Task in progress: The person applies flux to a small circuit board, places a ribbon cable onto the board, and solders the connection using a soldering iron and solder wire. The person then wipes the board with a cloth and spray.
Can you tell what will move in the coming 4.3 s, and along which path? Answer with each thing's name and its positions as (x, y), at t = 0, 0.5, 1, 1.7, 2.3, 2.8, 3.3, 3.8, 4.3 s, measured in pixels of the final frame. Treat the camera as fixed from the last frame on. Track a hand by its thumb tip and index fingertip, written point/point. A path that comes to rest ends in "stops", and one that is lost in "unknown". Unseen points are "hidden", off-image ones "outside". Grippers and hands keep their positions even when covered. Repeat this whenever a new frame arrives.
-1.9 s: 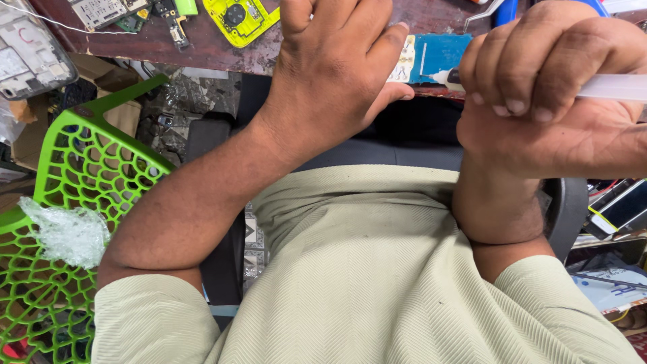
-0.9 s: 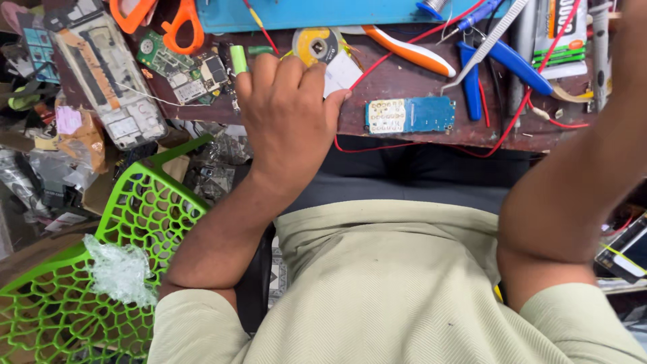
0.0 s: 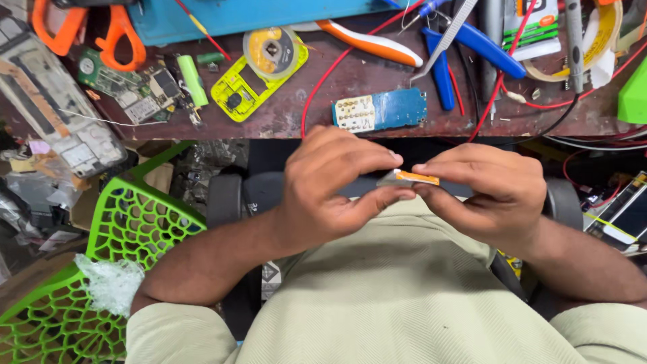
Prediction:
white display with orange ribbon cable: (408, 179) (409, 180) (409, 181) (400, 169) hidden hidden (408, 174) (392, 170) (366, 180)
left hand: (409, 194)/(391, 167) (390, 189)/(392, 175) (390, 175)/(388, 169) (389, 174)/(392, 170) (392, 171)/(396, 164) (395, 172)/(398, 164) (394, 165)/(387, 139) (381, 161)/(374, 160) (384, 175)/(376, 167)
right hand: (425, 185)/(425, 166) (415, 183)/(414, 165) (412, 181)/(410, 163) (411, 171)/(406, 156) (407, 176)/(406, 162) (408, 174)/(407, 163) (427, 169)/(416, 158) (411, 179)/(410, 163) (407, 179)/(403, 177)

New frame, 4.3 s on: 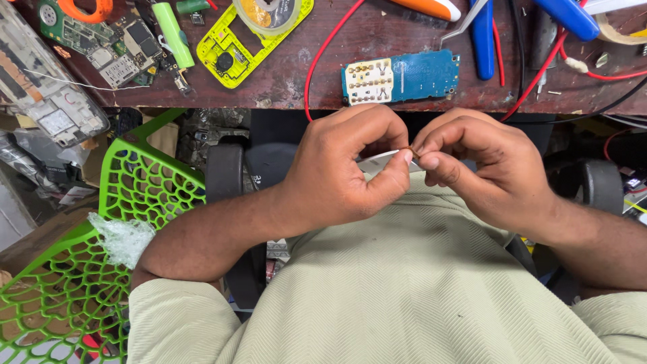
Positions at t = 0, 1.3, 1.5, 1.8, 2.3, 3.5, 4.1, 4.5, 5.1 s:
blue phone circuit board: (400, 79) (400, 79) (400, 79) (400, 79) (413, 77) stops
white display with orange ribbon cable: (382, 161) (403, 142) (396, 137) (377, 96) (378, 95) (381, 84) (379, 81) (379, 80) (384, 89)
left hand: (404, 159)/(396, 149) (401, 158)/(421, 112) (392, 155)/(410, 108) (377, 124)/(389, 66) (373, 112)/(390, 66) (389, 107)/(395, 61) (394, 101)/(400, 64) (391, 101)/(398, 66) (387, 116)/(396, 69)
right hand: (429, 160)/(425, 158) (442, 131)/(433, 140) (440, 129)/(426, 134) (464, 123)/(451, 102) (406, 124)/(408, 108) (425, 116)/(433, 94) (427, 106)/(434, 86) (418, 117)/(418, 104) (432, 110)/(438, 89)

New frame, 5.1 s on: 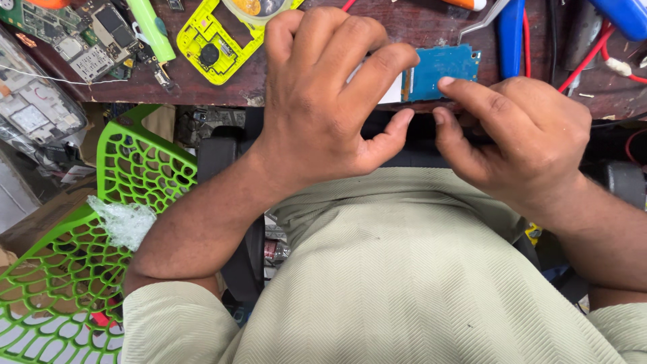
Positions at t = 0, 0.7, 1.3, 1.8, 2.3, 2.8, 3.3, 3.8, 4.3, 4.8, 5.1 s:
white display with orange ribbon cable: (388, 86) (390, 84) (385, 76) (379, 69) (376, 68) (381, 73) (376, 73) (378, 87) (377, 82) (374, 67) (373, 66)
left hand: (391, 115)/(402, 66) (382, 100)/(395, 64) (383, 101)/(395, 63) (379, 99)/(400, 63) (385, 98)/(402, 61) (375, 103)/(398, 58) (384, 101)/(394, 58) (375, 109)/(386, 74) (378, 100)/(389, 69) (375, 101)/(393, 60) (376, 101)/(394, 59)
right hand: (442, 108)/(449, 86) (423, 112)/(413, 95) (419, 114)/(416, 94) (426, 113)/(419, 103) (446, 116)/(442, 99) (436, 114)/(437, 97) (434, 112)/(432, 96) (431, 109)/(428, 95) (433, 110)/(432, 94) stops

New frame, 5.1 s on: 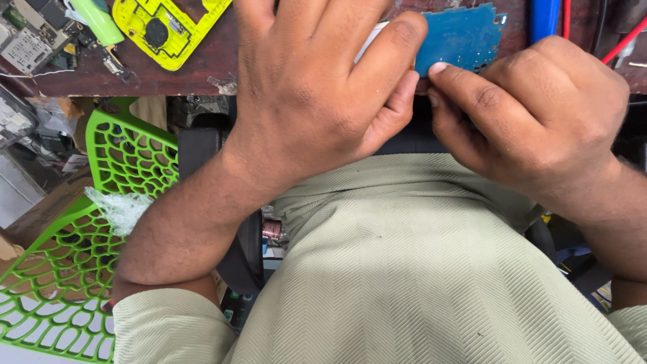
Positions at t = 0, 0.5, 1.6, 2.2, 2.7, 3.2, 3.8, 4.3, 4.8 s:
blue phone circuit board: (437, 42) (434, 42) (434, 42) (427, 40) (428, 39) (428, 31) (438, 34) (430, 39) (428, 43)
white display with orange ribbon cable: (370, 40) (365, 42) (364, 41) (374, 53) (374, 57) (379, 52) (388, 39) (375, 48) (362, 43)
left hand: (374, 82)/(395, 30) (373, 80)/(390, 32) (371, 78)/(390, 31) (383, 78)/(392, 37) (393, 75)/(396, 37) (399, 66)/(402, 24) (407, 68)/(408, 25) (385, 77)/(395, 31) (377, 84)/(388, 41)
right hand: (448, 93)/(446, 74) (445, 93)/(443, 72) (443, 91)/(440, 72) (436, 88)/(436, 71) (441, 98)/(442, 80) unknown

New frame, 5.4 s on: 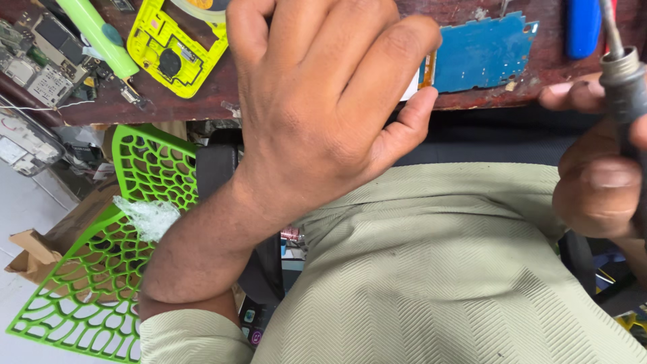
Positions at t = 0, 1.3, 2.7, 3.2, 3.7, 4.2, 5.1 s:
white display with orange ribbon cable: (411, 83) (403, 73) (431, 114) (452, 169) (444, 157) (407, 93) (422, 97)
black soldering iron: (629, 111) (614, 130) (618, 115) (586, 149) outside (601, 142) (574, 164)
left hand: (387, 108)/(405, 64) (406, 128)/(404, 50) (405, 132)/(421, 106) (428, 204)/(472, 132) (452, 181)/(466, 109) (422, 135)/(419, 32) (427, 128)/(436, 29)
right hand: (616, 124)/(587, 100) (594, 132)/(607, 97) (475, 148)/(558, 135) (460, 182)/(548, 164) (487, 172)/(625, 123) (534, 110)/(588, 63) (506, 131)/(530, 95)

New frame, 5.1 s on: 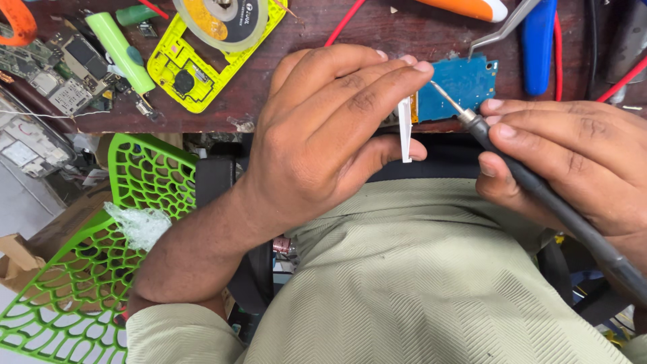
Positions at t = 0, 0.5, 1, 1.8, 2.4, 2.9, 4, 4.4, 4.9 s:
black soldering iron: (536, 188) (545, 183) (528, 197) (526, 193) (523, 191) stops
left hand: (410, 152)/(416, 72) (413, 154)/(411, 72) (418, 156)/(420, 67) (420, 155)/(424, 64) (421, 154)/(421, 64) (415, 153)/(416, 65) (420, 155)/(419, 58) (420, 154)/(423, 58) (421, 156)/(425, 61)
right hand: (480, 156)/(498, 128) (489, 164)/(516, 136) (466, 157)/(494, 126) (458, 157)/(488, 128) (461, 150)/(483, 128) (460, 148)/(477, 128) (457, 152)/(473, 131) stops

